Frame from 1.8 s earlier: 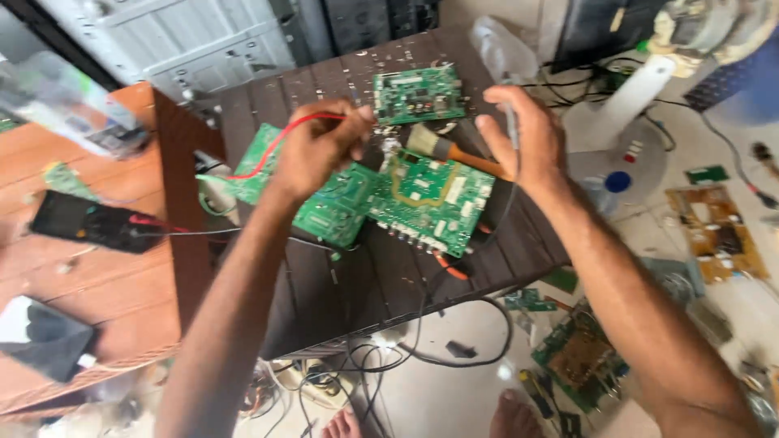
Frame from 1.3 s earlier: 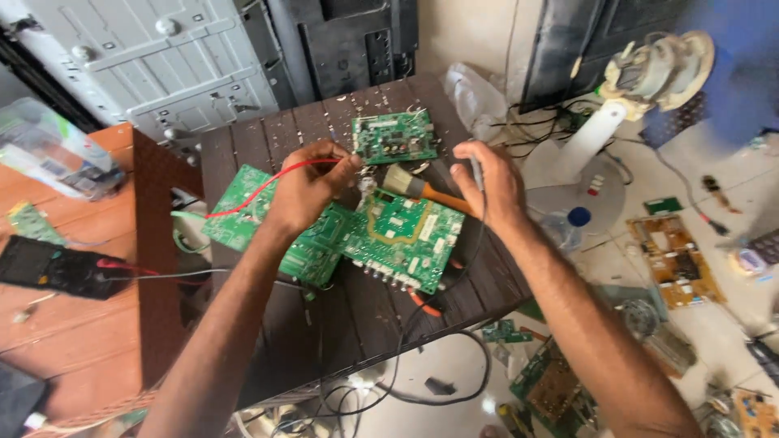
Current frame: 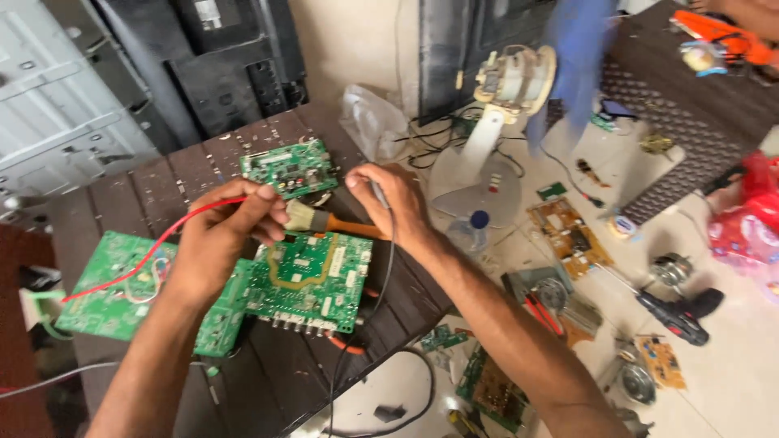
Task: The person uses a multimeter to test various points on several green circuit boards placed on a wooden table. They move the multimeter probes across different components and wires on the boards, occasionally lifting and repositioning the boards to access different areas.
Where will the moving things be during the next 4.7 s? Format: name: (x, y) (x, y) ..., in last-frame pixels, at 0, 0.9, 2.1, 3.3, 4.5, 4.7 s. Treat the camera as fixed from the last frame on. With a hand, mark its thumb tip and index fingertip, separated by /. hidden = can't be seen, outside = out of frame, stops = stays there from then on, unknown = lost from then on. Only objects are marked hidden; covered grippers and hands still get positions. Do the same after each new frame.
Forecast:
red multimeter probe lead: (243, 198) (162, 211) (173, 233) (255, 218) (269, 229) (271, 231)
gray multimeter probe with black cable: (379, 193) (260, 213) (374, 187) (374, 193) stops
left hand: (275, 186)/(284, 204) (191, 201)/(202, 221) (205, 215)/(218, 244) (275, 205)/(280, 228) (292, 219)/(293, 233) (292, 219)/(293, 234)
right hand: (351, 183)/(348, 178) (199, 212)/(204, 217) (342, 183)/(347, 166) (354, 191)/(367, 170) stops

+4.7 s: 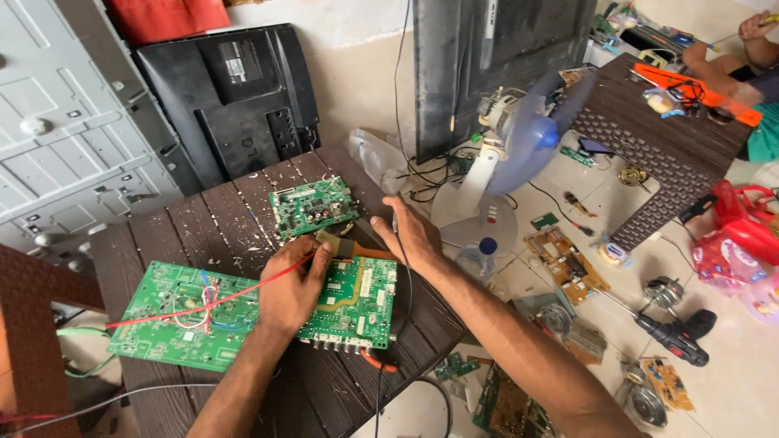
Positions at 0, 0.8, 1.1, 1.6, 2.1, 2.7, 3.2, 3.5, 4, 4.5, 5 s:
red multimeter probe lead: (310, 255) (312, 253) (311, 255) (315, 256) (287, 258) (225, 206) (271, 211) (268, 208) (250, 207) (244, 202) (236, 202)
green circuit board with yellow outline: (348, 302) (348, 302) (348, 302) (348, 300) (345, 296) (266, 280) (251, 351) (246, 352) (239, 332) (233, 328) (230, 323)
left hand: (330, 244)/(328, 258) (332, 242)/(329, 258) (331, 243)/(331, 260) (336, 248)/(330, 262) (309, 241)/(309, 265) (219, 205)/(226, 230) (262, 203)/(275, 243) (259, 201)/(273, 246) (239, 202)/(258, 237) (231, 200)/(253, 231) (223, 203)/(248, 229)

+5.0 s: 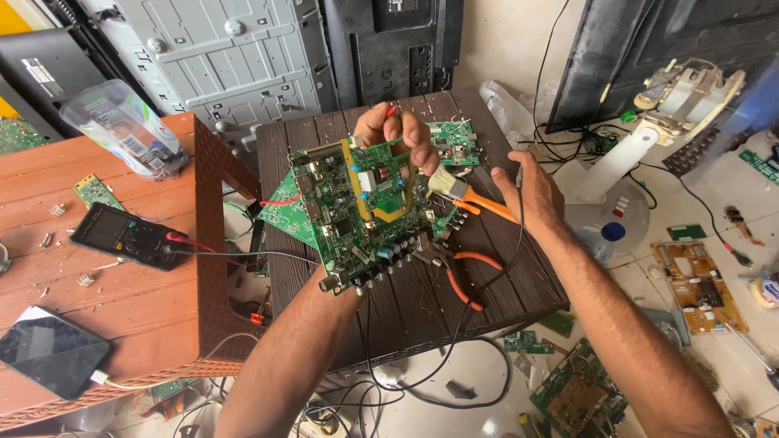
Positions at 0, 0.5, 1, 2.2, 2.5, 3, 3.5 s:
red multimeter probe lead: (391, 112) (377, 108) (372, 111) (373, 123) (373, 125) (367, 133) (352, 176)
gray multimeter probe with black cable: (519, 175) (517, 175) (519, 175) (518, 180) (520, 179) (558, 219) (612, 322)
green circuit board with yellow outline: (368, 213) (355, 207) (336, 206) (338, 213) (357, 208) (371, 193) (422, 187)
left hand: (379, 111)/(395, 139) (365, 114)/(386, 133) (362, 128)/(378, 128) (363, 150)/(378, 126) (361, 149)/(374, 125) (351, 160)/(361, 132) (398, 149)/(420, 138)
right hand: (495, 170)/(511, 156) (493, 170)/(510, 157) (497, 167)/(513, 151) (496, 171)/(513, 154) (499, 173)/(513, 158) (527, 208)/(531, 183) (571, 309)/(573, 280)

